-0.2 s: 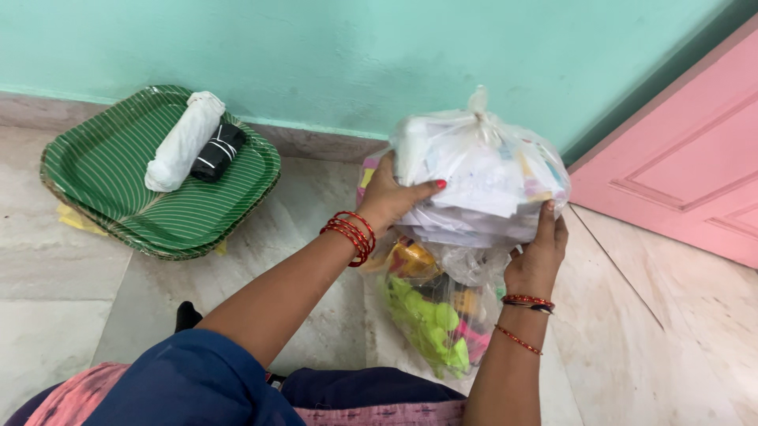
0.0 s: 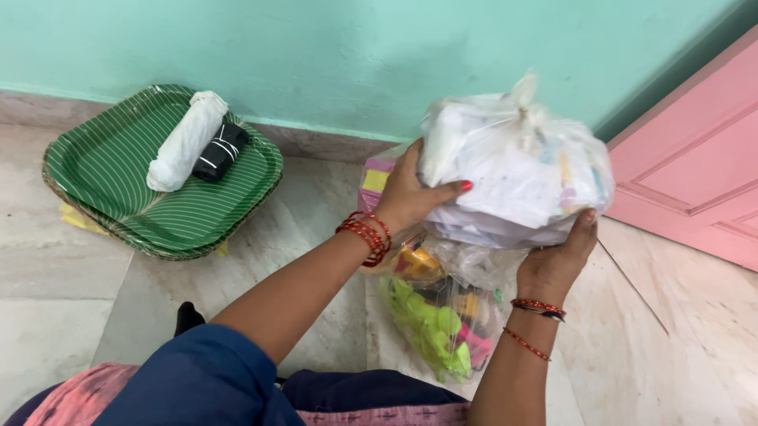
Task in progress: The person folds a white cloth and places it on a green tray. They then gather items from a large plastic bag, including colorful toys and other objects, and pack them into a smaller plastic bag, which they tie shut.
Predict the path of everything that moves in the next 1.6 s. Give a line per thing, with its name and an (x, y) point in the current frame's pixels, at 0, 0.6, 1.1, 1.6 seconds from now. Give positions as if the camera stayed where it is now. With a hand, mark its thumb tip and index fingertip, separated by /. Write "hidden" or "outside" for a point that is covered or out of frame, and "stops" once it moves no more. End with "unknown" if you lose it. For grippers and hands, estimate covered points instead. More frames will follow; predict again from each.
knotted plastic bag of white papers: (516, 172) (497, 180) (489, 168) (470, 169)
left hand: (467, 190)/(427, 143) (464, 186)/(404, 145) (440, 170)/(416, 144) (421, 164)/(383, 154)
right hand: (591, 215)/(585, 196) (574, 223)/(558, 216) (536, 216)/(547, 214) (543, 206)/(563, 217)

